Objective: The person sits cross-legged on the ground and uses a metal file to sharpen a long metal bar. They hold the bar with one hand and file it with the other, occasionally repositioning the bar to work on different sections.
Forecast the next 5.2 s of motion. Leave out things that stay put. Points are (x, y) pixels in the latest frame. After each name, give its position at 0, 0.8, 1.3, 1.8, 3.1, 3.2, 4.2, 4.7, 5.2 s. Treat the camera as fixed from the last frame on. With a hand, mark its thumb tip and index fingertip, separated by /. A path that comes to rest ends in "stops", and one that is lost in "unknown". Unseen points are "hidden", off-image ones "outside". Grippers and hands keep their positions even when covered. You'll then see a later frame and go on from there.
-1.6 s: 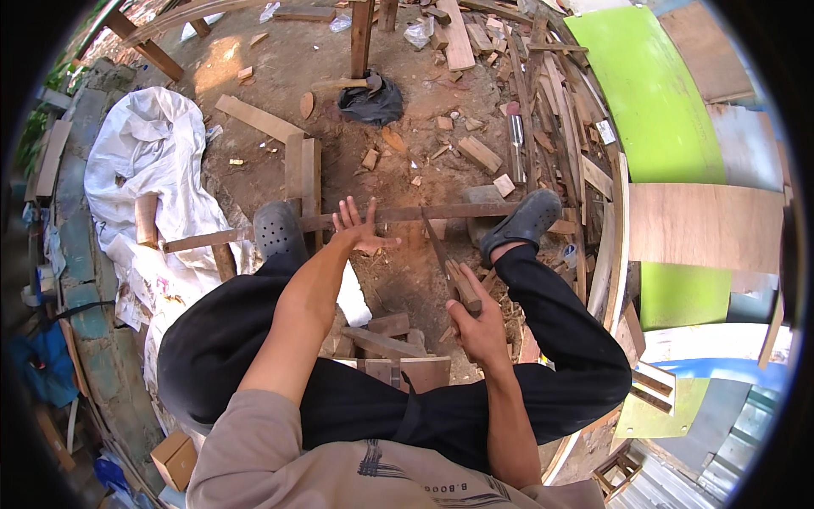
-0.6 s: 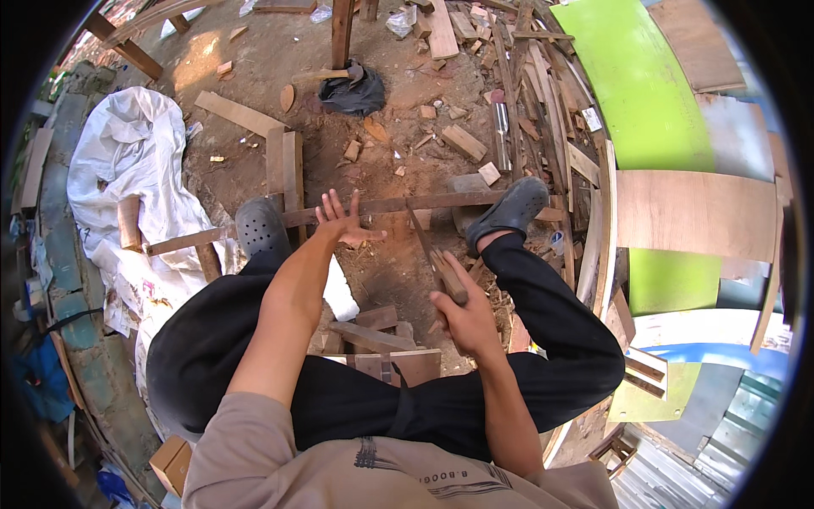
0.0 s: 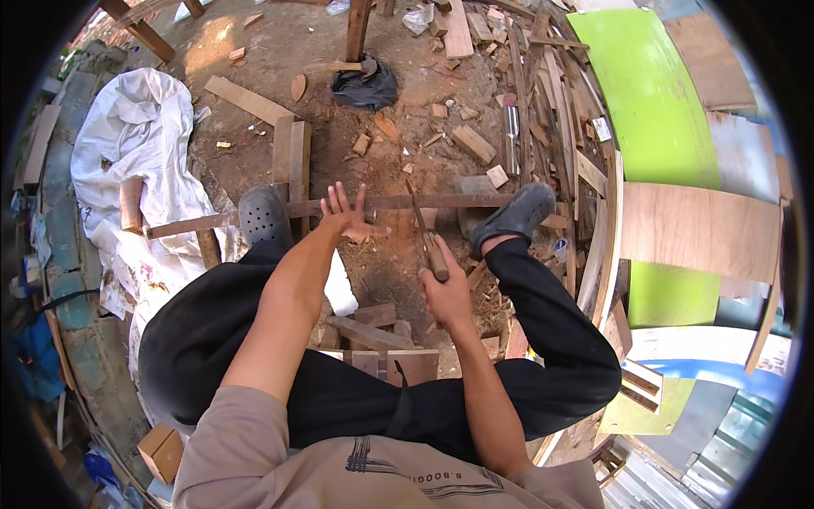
hand saw with wooden handle: (424, 232) (458, 273) (448, 273) (443, 275) (432, 279) (429, 270) (421, 216) (428, 260) (433, 263)
right hand: (423, 279)/(436, 246) (456, 334)/(471, 294) (445, 322)/(463, 277) (440, 329)/(460, 279) (431, 324)/(446, 279) (429, 309)/(444, 265) (422, 271)/(431, 237) (428, 294)/(438, 256) (432, 302)/(445, 259)

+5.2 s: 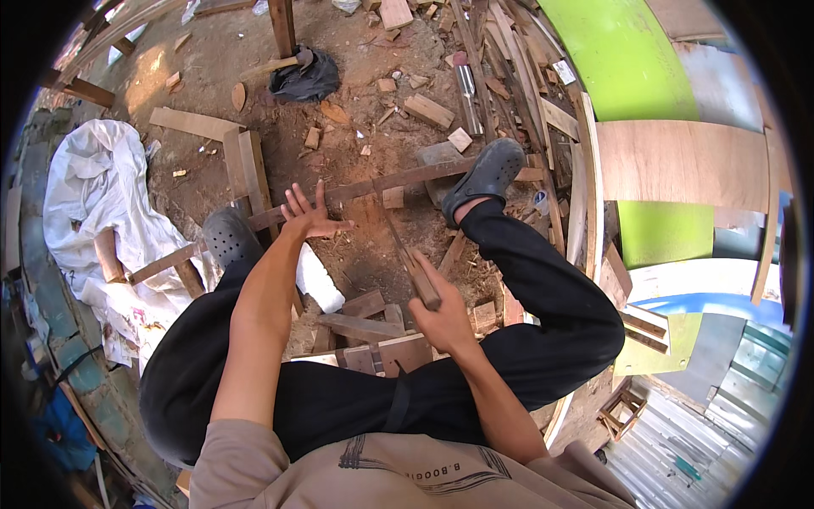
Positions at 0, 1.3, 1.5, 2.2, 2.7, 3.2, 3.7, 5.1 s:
hand saw with wooden handle: (402, 249) (381, 201) (400, 254) (383, 219) (405, 261) (402, 246) (436, 283) (461, 240)
long wooden beam with metal strip: (315, 199) (315, 199) (315, 199) (315, 199) (315, 199) (315, 199) (315, 199) (333, 195)
right hand: (408, 289)/(415, 243) (392, 255)/(396, 216) (403, 288)/(409, 244) (397, 266)/(403, 226) (408, 297)/(413, 253) (411, 285)/(416, 240) (455, 350)/(463, 301) (461, 327)/(475, 283)

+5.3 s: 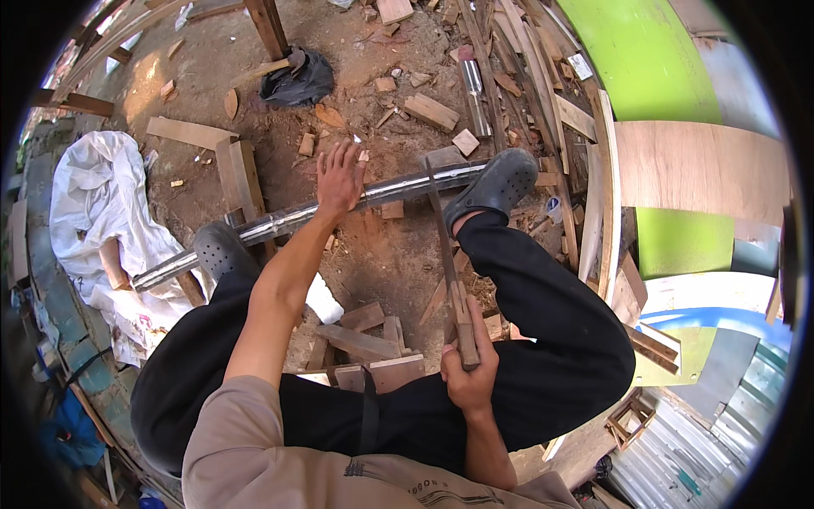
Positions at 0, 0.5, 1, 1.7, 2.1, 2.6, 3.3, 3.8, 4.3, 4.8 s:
hand saw with wooden handle: (449, 265) (429, 325) (394, 275) (394, 195) (396, 183) (418, 195) (424, 238) (439, 240) (429, 223) (440, 213)
claw hammer with wooden handle: (272, 66) (272, 66) (272, 66) (272, 66) (275, 71) (287, 89) (353, 233) (362, 270) (354, 223) (363, 220)
long wooden beam with metal strip: (318, 210) (313, 212) (293, 216) (316, 215) stops
left hand: (364, 166)/(357, 146) (349, 214)/(323, 192) (308, 202)/(292, 189) (252, 96)/(247, 78) (257, 90)/(251, 80) (281, 121)/(261, 129) (365, 252)/(351, 263) (365, 290)/(352, 295) (360, 248)/(353, 258) (371, 243)/(365, 258)
right hand: (453, 349)/(472, 301) (415, 362)/(436, 313) (408, 311)/(401, 257) (406, 276)/(391, 233) (399, 257)/(392, 210) (417, 225)/(418, 196) (434, 271)/(442, 239) (444, 271)/(450, 238) (442, 258)/(449, 226) (469, 251)/(469, 227)

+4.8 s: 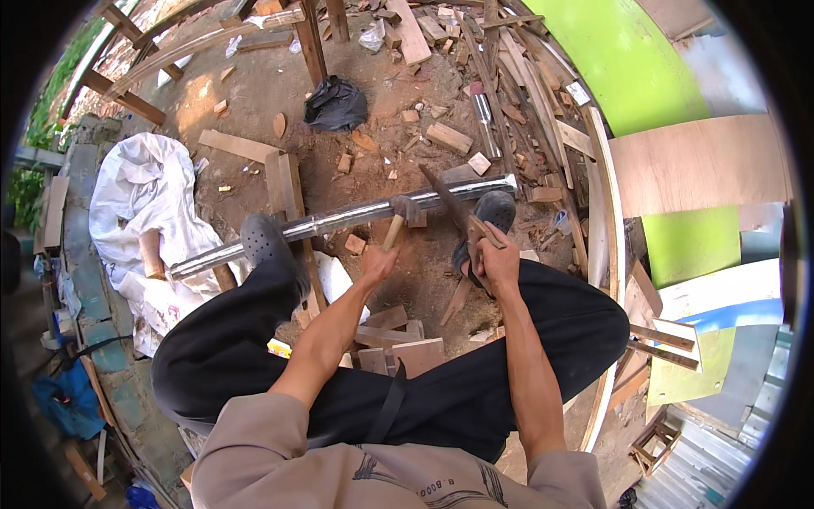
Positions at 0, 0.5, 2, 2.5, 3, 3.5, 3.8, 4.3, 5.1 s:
hand saw with wooden handle: (460, 214) (463, 214) (457, 214) (459, 215) (461, 216) (452, 216) (446, 207) (445, 197) (443, 196)
claw hammer with wooden handle: (396, 227) (379, 155) (391, 265) (389, 245) stops
long wooden beam with metal strip: (343, 216) (343, 216) (343, 216) (347, 218) (351, 218) (345, 221) (342, 218) (344, 204) (351, 202)
left hand: (401, 249)/(395, 263) (402, 186)/(397, 198) (382, 282)/(366, 281) (371, 227)/(362, 202) (368, 233)/(362, 208) (370, 233)/(363, 221) (369, 226)/(355, 210) (365, 198)/(349, 192) (364, 188)/(341, 196)
right hand: (485, 244)/(486, 227) (481, 244)/(484, 224) (470, 239)/(474, 222) (475, 242)/(479, 222) (476, 245)/(478, 232) (467, 243)/(470, 228) (463, 239)/(468, 221) (459, 229)/(465, 210) (454, 229)/(461, 207)

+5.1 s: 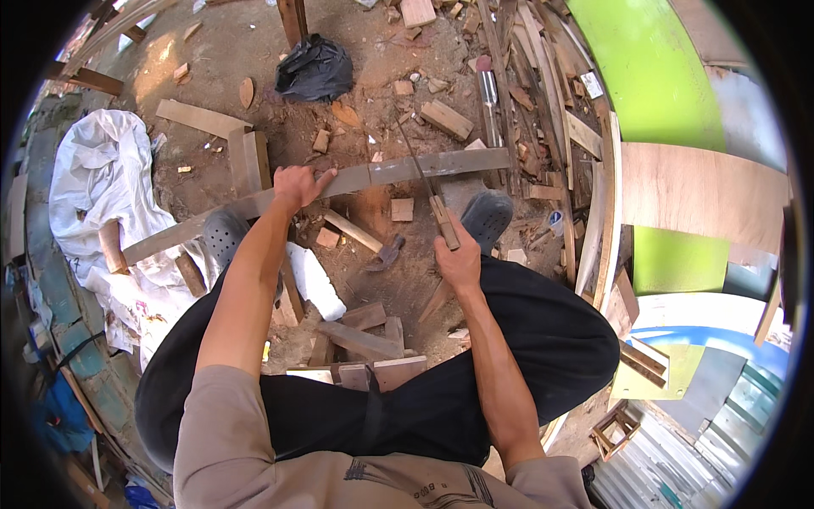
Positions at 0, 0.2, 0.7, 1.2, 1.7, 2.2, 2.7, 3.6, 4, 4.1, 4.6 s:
hand saw with wooden handle: (430, 193) (431, 188) (448, 196) (470, 183) (466, 185) (447, 190) (445, 202) (476, 187) (480, 199) (473, 200) (400, 181)
claw hammer with wooden handle: (361, 237) (361, 237) (363, 250) (365, 219) (361, 208) (375, 252) (365, 269) stops
long wooden beam with metal strip: (318, 186) (309, 185) (237, 191) stops
short wooden offcut with metal strip: hidden hidden hidden hidden (440, 169) (440, 169) (440, 169) (434, 136) (446, 106) (443, 103) (355, 248)
left hand: (334, 171)/(306, 177) (337, 180)/(323, 164) (356, 255)/(347, 238) (357, 230)/(348, 234) (363, 208)/(353, 242) (376, 256)/(359, 277) (371, 232)/(361, 228) (394, 162)/(370, 145) (414, 122)/(399, 122) (407, 105)/(402, 113) (330, 154)/(363, 145)
right hand: (440, 235)/(450, 207) (441, 229)/(451, 205) (459, 241)/(468, 216) (474, 228)/(484, 204) (476, 230)/(484, 205) (459, 232)/(467, 209) (453, 238)/(461, 216) (470, 222)/(486, 207) (471, 221)/(490, 206) (461, 219)/(479, 202) (429, 209)/(440, 182)

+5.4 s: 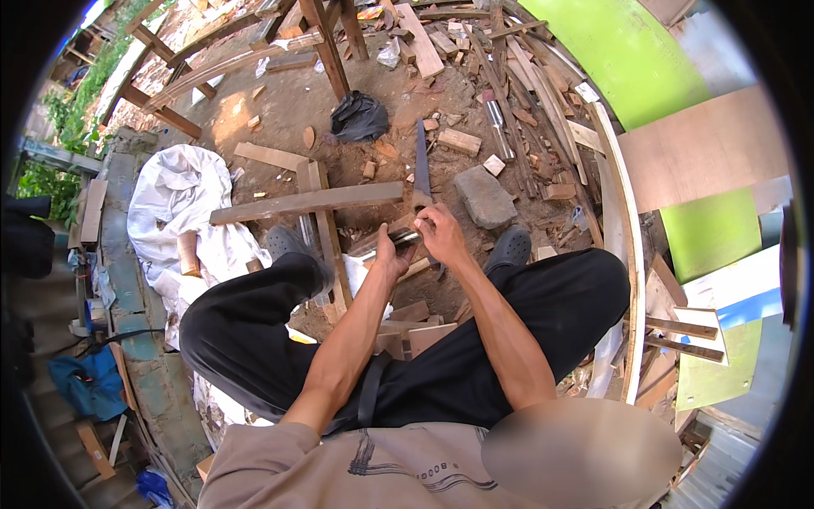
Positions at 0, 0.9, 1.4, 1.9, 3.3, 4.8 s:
hand saw with wooden handle: (421, 172) (418, 174) (432, 189) (443, 178) (406, 115) (337, 181)
short wooden offcut with metal strip: (394, 238) (372, 225) (356, 226) (310, 201) (291, 179) (308, 161)
left hand: (380, 219)/(403, 225) (388, 249)/(372, 229) (386, 249)/(367, 236) (366, 199)/(331, 168) (383, 191)/(352, 151) (352, 173)/(339, 154)
right hand: (420, 217)/(422, 216) (425, 223)/(425, 218) (436, 239)/(435, 218) (450, 218)/(441, 190) (448, 183)/(457, 138) (409, 256)/(383, 210)

